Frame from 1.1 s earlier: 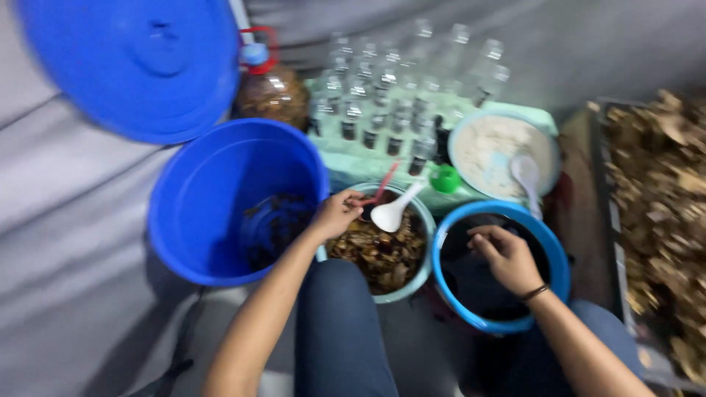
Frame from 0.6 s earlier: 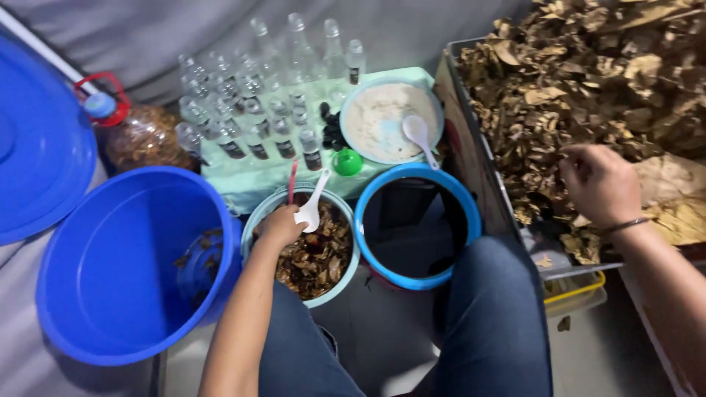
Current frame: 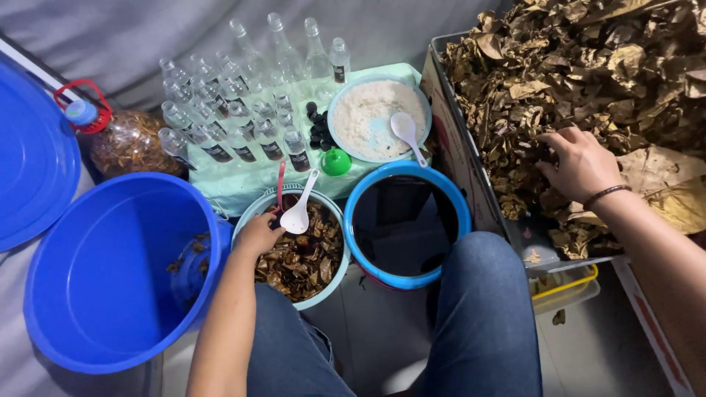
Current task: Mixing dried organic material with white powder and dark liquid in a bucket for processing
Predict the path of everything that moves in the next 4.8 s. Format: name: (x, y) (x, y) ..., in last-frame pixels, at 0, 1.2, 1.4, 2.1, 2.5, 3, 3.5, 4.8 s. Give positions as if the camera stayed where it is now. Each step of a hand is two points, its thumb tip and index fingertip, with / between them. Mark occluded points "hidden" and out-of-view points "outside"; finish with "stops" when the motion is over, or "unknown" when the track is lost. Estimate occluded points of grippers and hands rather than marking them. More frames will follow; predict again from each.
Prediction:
handful of dried brown leaves: hidden (513, 147) (523, 141) (483, 154) (503, 143) (523, 130) (486, 162) (524, 135)
right hand: (543, 164)/(541, 137) (515, 155)/(518, 135) (528, 140)/(524, 135) (489, 161)/(486, 155) (501, 145)/(497, 138) (531, 140)/(518, 119) (494, 174)/(484, 169) (533, 139)/(519, 124)

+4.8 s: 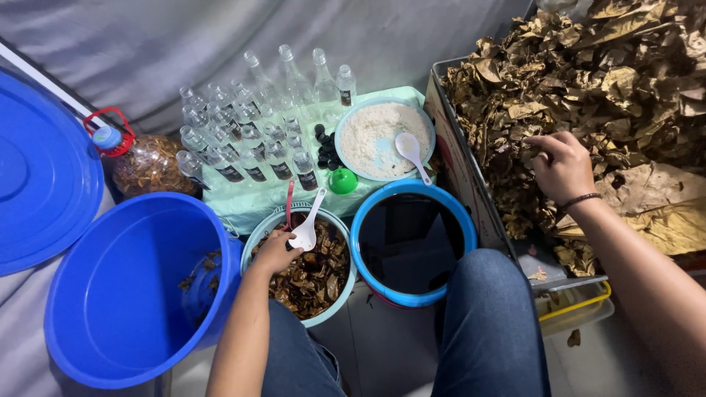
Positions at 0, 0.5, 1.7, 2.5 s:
handful of dried brown leaves: (532, 153) (526, 161) (497, 144) (514, 113)
left hand: (300, 251)/(293, 237) (301, 251)/(293, 237) (300, 251)/(293, 237) (316, 232)/(312, 215)
right hand: (542, 158)/(527, 143) (529, 172)/(526, 146) (500, 147)/(507, 147) (509, 118)/(504, 126)

